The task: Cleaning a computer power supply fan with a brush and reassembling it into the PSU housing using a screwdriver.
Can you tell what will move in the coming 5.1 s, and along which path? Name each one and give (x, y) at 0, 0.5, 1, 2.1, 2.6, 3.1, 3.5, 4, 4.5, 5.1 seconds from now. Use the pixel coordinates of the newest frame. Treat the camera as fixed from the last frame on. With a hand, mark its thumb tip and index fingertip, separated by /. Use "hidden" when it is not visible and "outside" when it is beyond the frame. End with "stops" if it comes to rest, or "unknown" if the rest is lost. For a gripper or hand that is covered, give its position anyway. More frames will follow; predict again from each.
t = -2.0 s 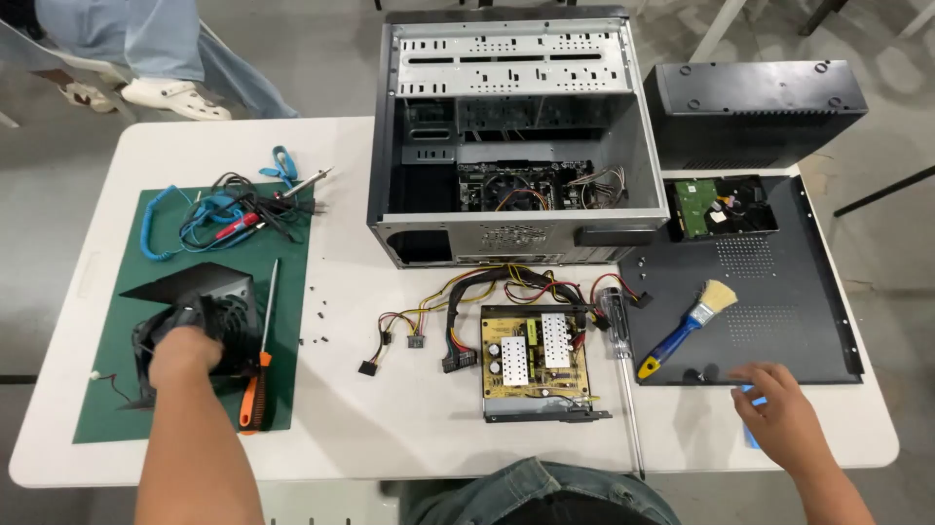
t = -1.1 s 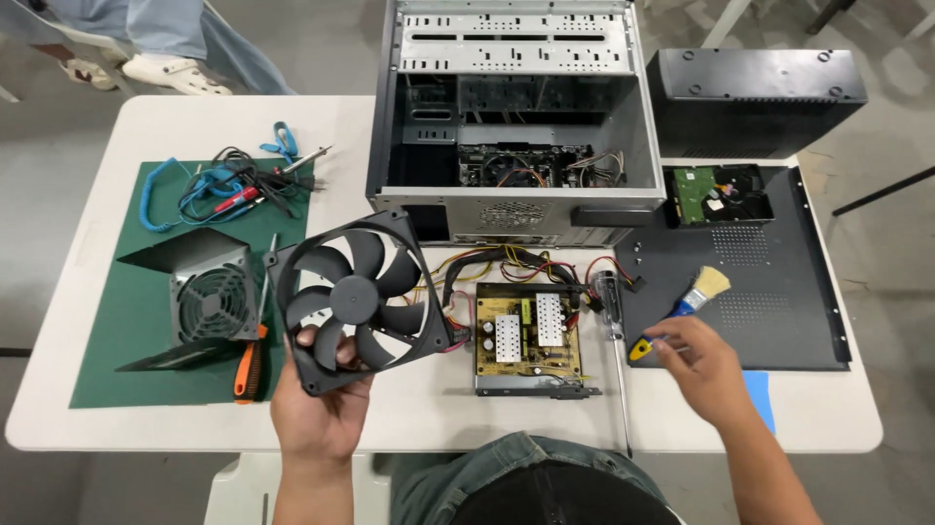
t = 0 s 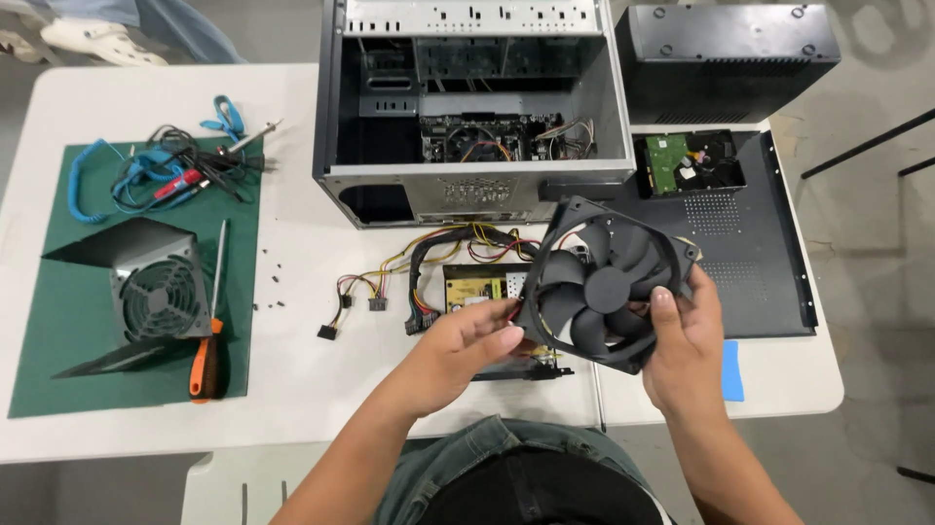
black cooling fan: (608, 287) (548, 314) (631, 253) (584, 283) (600, 265) (616, 255) (625, 254) (611, 262) (607, 255) (610, 265)
left hand: (533, 336)/(535, 307) (482, 311)/(486, 283) (478, 270)/(492, 258) (451, 293)/(450, 293) (455, 288)/(454, 283) (468, 298)/(469, 298) (481, 293)/(481, 293) (459, 281)/(456, 294) (451, 264)/(452, 278) (446, 278)/(445, 295)
right hand: (665, 293)/(675, 261) (598, 331)/(599, 308) (688, 261)/(678, 267) (634, 282)/(639, 284) (662, 267)/(663, 265) (678, 267)/(690, 259) (688, 268)/(699, 261) (671, 279)/(686, 267) (675, 269)/(686, 259) (688, 278)/(695, 267)

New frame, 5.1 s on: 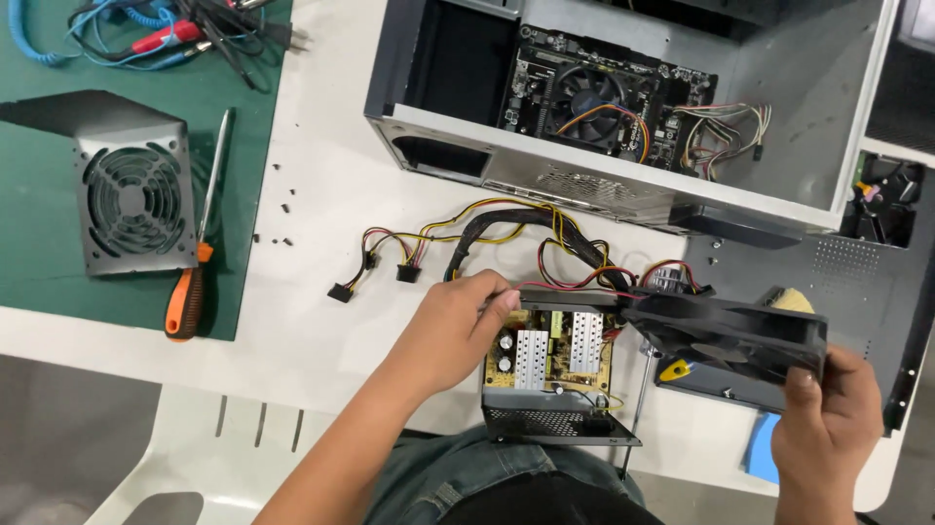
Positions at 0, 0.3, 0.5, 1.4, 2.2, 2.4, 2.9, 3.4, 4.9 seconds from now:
black cooling fan: (726, 335) (726, 340) (725, 341) (725, 355) (780, 324) (815, 376) (549, 291) (501, 313) (516, 303)
left hand: (513, 297)/(504, 313) (512, 297)/(503, 316) (512, 299)/(503, 317) (576, 361)/(567, 252) (659, 353)/(664, 306) (660, 399)/(674, 330) (513, 328)/(502, 285) (468, 362)/(461, 306) (463, 357)/(465, 296)
right hand: (802, 364)/(813, 348) (805, 366)/(817, 352) (804, 368)/(817, 350) (816, 399)/(828, 373) (592, 406)/(593, 382) (614, 381)/(615, 368) (686, 367)/(679, 361) (745, 374)/(749, 370) (753, 388)/(753, 368)

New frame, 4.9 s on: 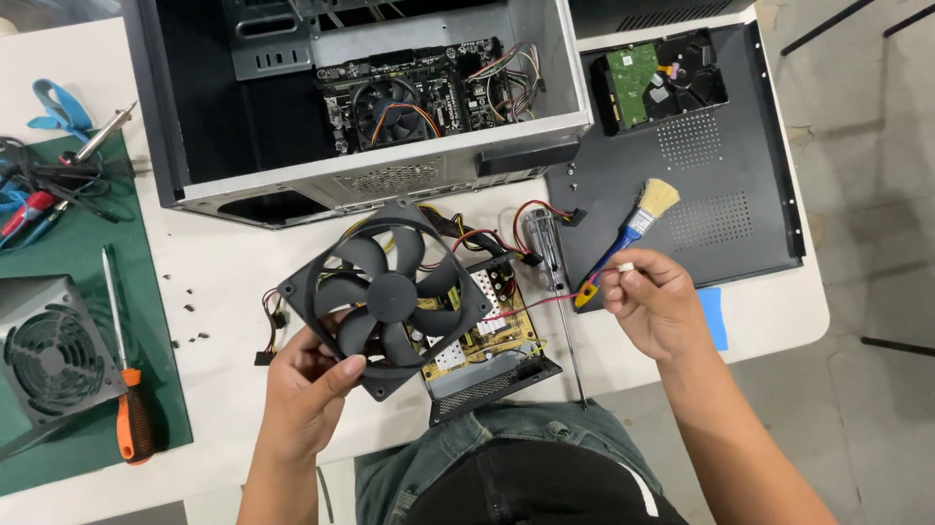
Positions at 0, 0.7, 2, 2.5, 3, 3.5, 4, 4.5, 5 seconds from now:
black cooling fan: (389, 298) (455, 345) (457, 342) (458, 343) (460, 346) (461, 336) stops
open power supply base with circuit board and cables: (479, 340) (479, 340) (479, 340) (479, 340) (479, 340) (479, 340) (479, 340) (479, 340) (458, 342)
left hand: (357, 363)/(350, 311) (426, 388)/(425, 357) (425, 383)/(419, 344) (426, 386)/(420, 343) (427, 390)/(418, 346) (424, 380)/(414, 347) stops
right hand: (625, 278)/(619, 261) (542, 311)/(548, 300) (536, 306)/(535, 297) (534, 310)/(531, 304) (549, 319)/(546, 310) (535, 306)/(530, 303) (534, 305)/(529, 296) (530, 305)/(529, 298) (529, 309)/(533, 309)

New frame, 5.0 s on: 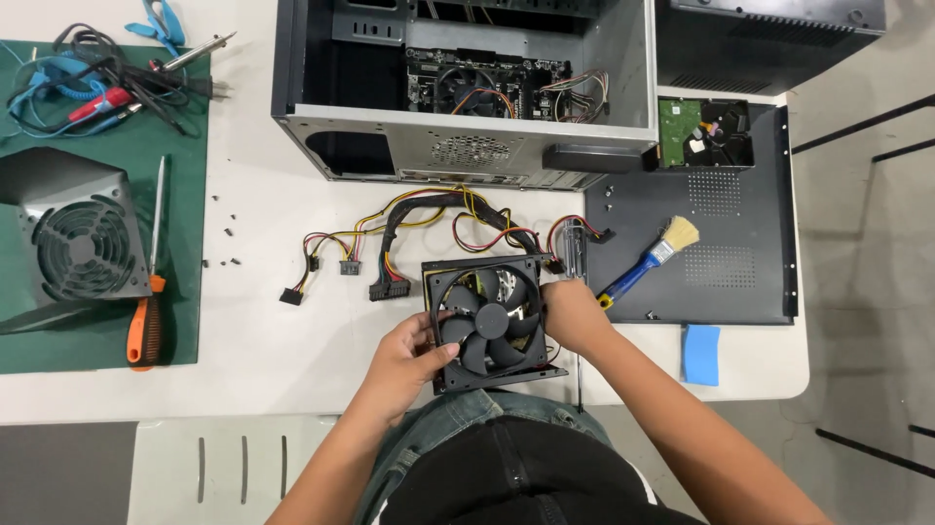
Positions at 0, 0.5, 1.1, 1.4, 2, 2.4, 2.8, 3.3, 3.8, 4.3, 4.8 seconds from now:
left hand: (456, 345)/(447, 315) (439, 355)/(434, 320) (441, 360)/(436, 321) (446, 362)/(439, 324) (453, 352)/(445, 322) stops
right hand: (548, 311)/(551, 312) (548, 314)/(540, 310) (548, 320)/(541, 307) (541, 311)/(540, 308) (555, 326)/(555, 303) (559, 336)/(560, 322) (557, 326)/(552, 314) (547, 312)/(540, 307) stops

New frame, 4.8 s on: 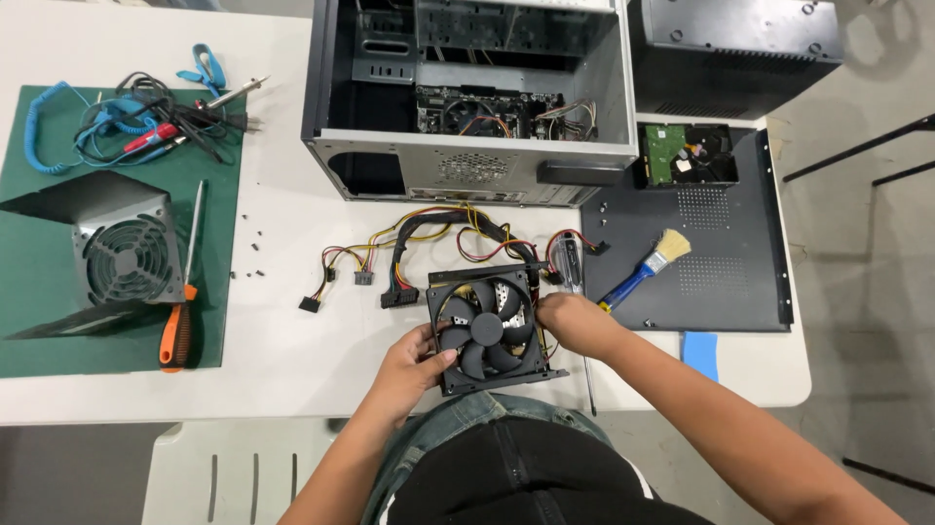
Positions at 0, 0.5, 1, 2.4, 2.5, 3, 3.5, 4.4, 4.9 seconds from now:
black cooling fan: (485, 330) (485, 332) (487, 326) (493, 320) (494, 319) (492, 315) stops
left hand: (455, 352)/(450, 326) (456, 353)/(449, 327) (450, 334)/(435, 321) (464, 345)/(460, 303) (463, 344)/(459, 303) (456, 342)/(465, 310) (455, 343)/(466, 308) (459, 342)/(459, 305) (453, 335)/(454, 293)
right hand: (547, 320)/(553, 328) (548, 321)/(549, 326) (547, 295)/(540, 296) (514, 339)/(514, 323) (514, 339)/(515, 324) (525, 341)/(512, 313) (526, 341)/(517, 313) (695, 323)/(693, 280) (653, 281)/(644, 261)

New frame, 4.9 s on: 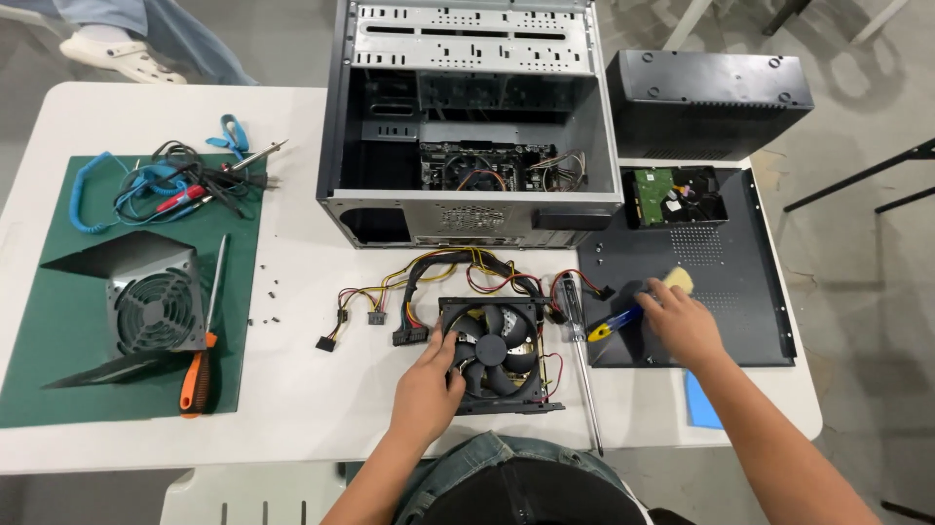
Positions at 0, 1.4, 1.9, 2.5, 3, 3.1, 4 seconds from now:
blue and yellow paintbrush: (640, 308) (517, 375) (513, 366) (512, 365) (508, 331) (505, 342) (644, 321)
left hand: (454, 374)/(455, 333) (481, 381)/(461, 335) (490, 388)/(454, 326) stops
right hand: (651, 315)/(640, 295) (483, 366)/(477, 372) (486, 364)/(486, 347) (492, 370)/(503, 370) (476, 330)/(481, 322) (474, 348)/(478, 353) (660, 325)/(647, 292)

